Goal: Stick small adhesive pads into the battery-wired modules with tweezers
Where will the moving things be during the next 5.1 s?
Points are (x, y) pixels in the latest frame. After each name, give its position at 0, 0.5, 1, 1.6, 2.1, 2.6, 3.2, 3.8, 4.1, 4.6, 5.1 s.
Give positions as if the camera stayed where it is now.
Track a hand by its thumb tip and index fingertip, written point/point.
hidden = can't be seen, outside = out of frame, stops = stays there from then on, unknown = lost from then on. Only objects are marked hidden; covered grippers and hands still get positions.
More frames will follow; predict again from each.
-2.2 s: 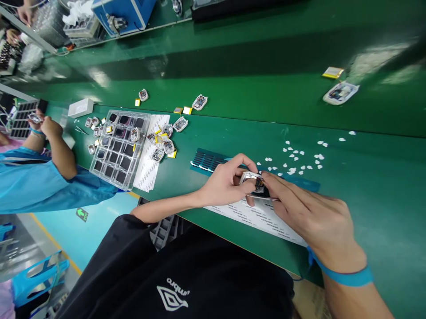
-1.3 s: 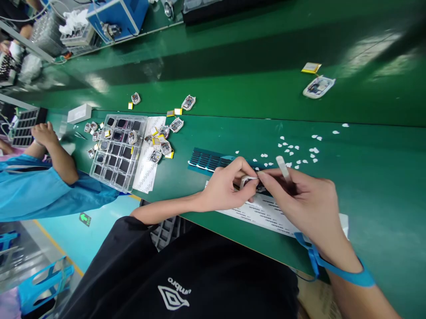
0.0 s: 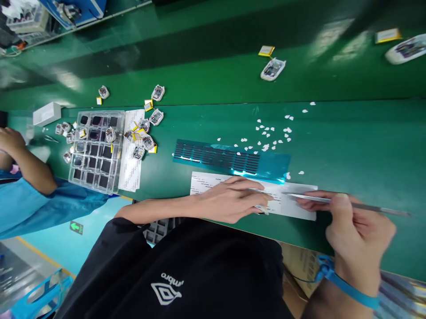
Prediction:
metal tweezers: (346, 204) (358, 207) (338, 201) (315, 194) (316, 194) (331, 181) (301, 162) (323, 146) (305, 160) (264, 179) (256, 185)
white module with wired battery: (261, 208) (259, 203) (255, 186) (250, 187) (251, 187) (258, 194) (247, 181) (256, 199) (221, 137) (219, 141) (219, 146)
left hand: (257, 208)/(265, 203) (256, 202)/(263, 199) (257, 190)/(271, 179) (247, 194)/(269, 176) (247, 193)/(267, 177) (253, 190)/(271, 188) (245, 177)/(246, 176) (251, 190)/(261, 192) (222, 133)/(223, 145) (227, 140)/(214, 146) (235, 142)/(217, 152)
right hand: (329, 193)/(302, 208) (338, 195)/(311, 205) unknown

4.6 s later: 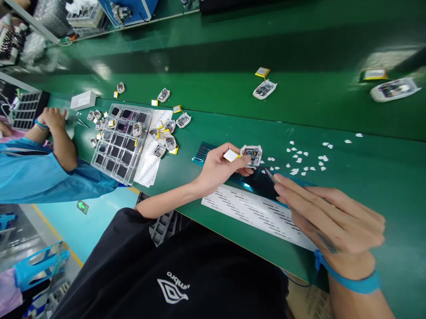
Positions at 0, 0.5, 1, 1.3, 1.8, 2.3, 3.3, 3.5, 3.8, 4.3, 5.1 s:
metal tweezers: (296, 206) (283, 209) (280, 203) (283, 204) (312, 212) (310, 211) (338, 219) (353, 218) (323, 214) (296, 219) (303, 218)
white module with wired battery: (251, 156) (251, 161) (250, 158) (253, 160) (255, 134) (200, 93) stops
white module with wired battery: (264, 90) (264, 90) (264, 90) (264, 90) (264, 90) (241, 84) (237, 123) (259, 153) (276, 184) (268, 184) (269, 189)
left hand: (257, 156)/(240, 158) (267, 160)/(241, 165) (256, 160)/(247, 150) (256, 161)/(249, 152) (246, 136)/(246, 127) (238, 91)/(232, 88) (245, 127)/(234, 132) (273, 158)/(250, 152) (280, 185)/(273, 186) (273, 182)/(275, 186) (273, 181)/(277, 187)
right hand: (286, 193)/(282, 187) (273, 196)/(260, 190) (267, 192)/(266, 186) (273, 194)/(265, 187) (287, 190)/(302, 188) (287, 192)/(308, 188) (316, 195)/(315, 181) (335, 198)/(307, 182) (303, 187)/(310, 174) (277, 187)/(277, 174) (284, 185)/(278, 180)

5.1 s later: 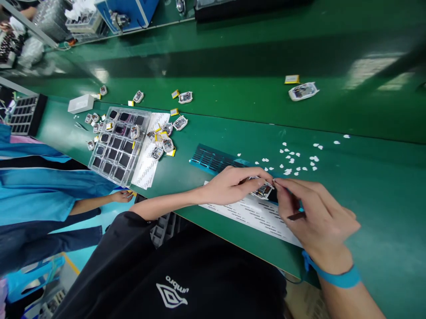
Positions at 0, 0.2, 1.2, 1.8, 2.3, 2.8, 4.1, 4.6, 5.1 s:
metal tweezers: (296, 216) (301, 207) (275, 216) (302, 204) (322, 224) (391, 277) (393, 256) (343, 220) (341, 221)
white module with wired battery: (262, 188) (263, 190) (259, 186) (259, 191) (273, 205) (278, 229) (269, 206) (269, 200) (269, 201)
left hand: (267, 181)/(271, 187) (268, 181)/(270, 188) (257, 186)/(256, 181) (263, 193)/(256, 187) (279, 214)/(275, 197) (268, 223)/(271, 224) (274, 210)/(285, 207) (268, 210)/(292, 197) (268, 212)/(293, 196)
right hand: (278, 185)/(271, 180) (290, 179)/(287, 168) (275, 193)/(262, 179) (275, 190)/(262, 187) (302, 204)/(285, 204) (340, 246)/(344, 243) (364, 235)/(346, 235) (305, 200)/(292, 206) (302, 201)/(290, 202)

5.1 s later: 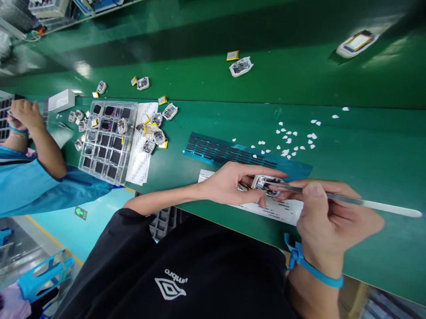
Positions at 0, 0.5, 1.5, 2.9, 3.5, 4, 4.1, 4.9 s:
metal tweezers: (343, 198) (341, 199) (326, 179) (303, 196) (272, 190) (272, 190) (272, 190) (278, 186)
white module with wired battery: (268, 185) (267, 185) (264, 170) (245, 136) (243, 142) (242, 143) (244, 142) (236, 133)
left hand: (267, 197)/(291, 178) (268, 199)/(290, 178) (258, 169)/(263, 169) (246, 136)/(240, 140) (252, 142)/(238, 145) (252, 143)/(237, 146) (250, 143)/(239, 145) (244, 139)/(234, 127)
right hand: (301, 182)/(288, 185) (301, 182)/(288, 185) (297, 175)/(286, 169) (282, 180)/(276, 173) (264, 179)/(253, 171) (264, 176)/(254, 167) (264, 174)/(253, 166) (264, 170)/(263, 159)

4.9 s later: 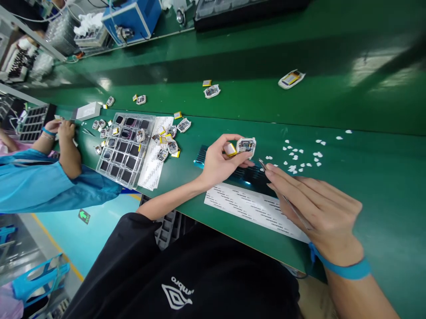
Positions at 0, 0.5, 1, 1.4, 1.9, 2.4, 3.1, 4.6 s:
metal tweezers: (286, 197) (293, 199) (294, 202) (314, 194) (300, 192) (283, 200) (275, 210) (296, 210)
white module with wired battery: (246, 147) (208, 91) (206, 96) (211, 105) stops
white module with wired battery: (212, 91) (212, 91) (212, 91) (241, 112) (269, 170) (270, 171) (271, 175) (268, 183)
left hand: (254, 153)/(244, 142) (207, 96)/(211, 89) (202, 98)/(200, 97) (255, 109)/(252, 110) (273, 173)/(283, 167) (267, 177)/(284, 167) (265, 179)/(282, 169) (278, 177)/(275, 180)
right hand: (272, 183)/(271, 171) (277, 183)/(282, 179) (281, 185)/(282, 180) (292, 182)/(281, 169) (279, 176)/(277, 162) (277, 176)/(270, 165) (275, 181)/(272, 171) (285, 179)/(282, 168)

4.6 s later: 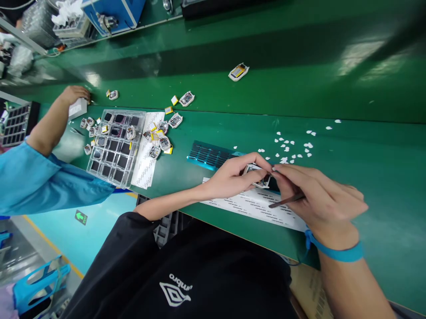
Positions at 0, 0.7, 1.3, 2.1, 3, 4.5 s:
metal tweezers: (286, 201) (283, 198) (281, 193) (292, 207) (367, 228) (365, 235)
white module with wired battery: (260, 176) (257, 175) (258, 173) (256, 176) (287, 224) (280, 203)
left hand: (269, 170)/(266, 173) (263, 171)/(263, 174) (260, 171)/(264, 166) (262, 178)/(260, 170) (281, 222)/(288, 222) (282, 211)/(303, 198)
right hand: (276, 171)/(272, 160) (277, 171)/(271, 161) (280, 169)/(276, 156) (277, 177)/(260, 168) (423, 223)/(344, 222) (334, 215)/(312, 212)

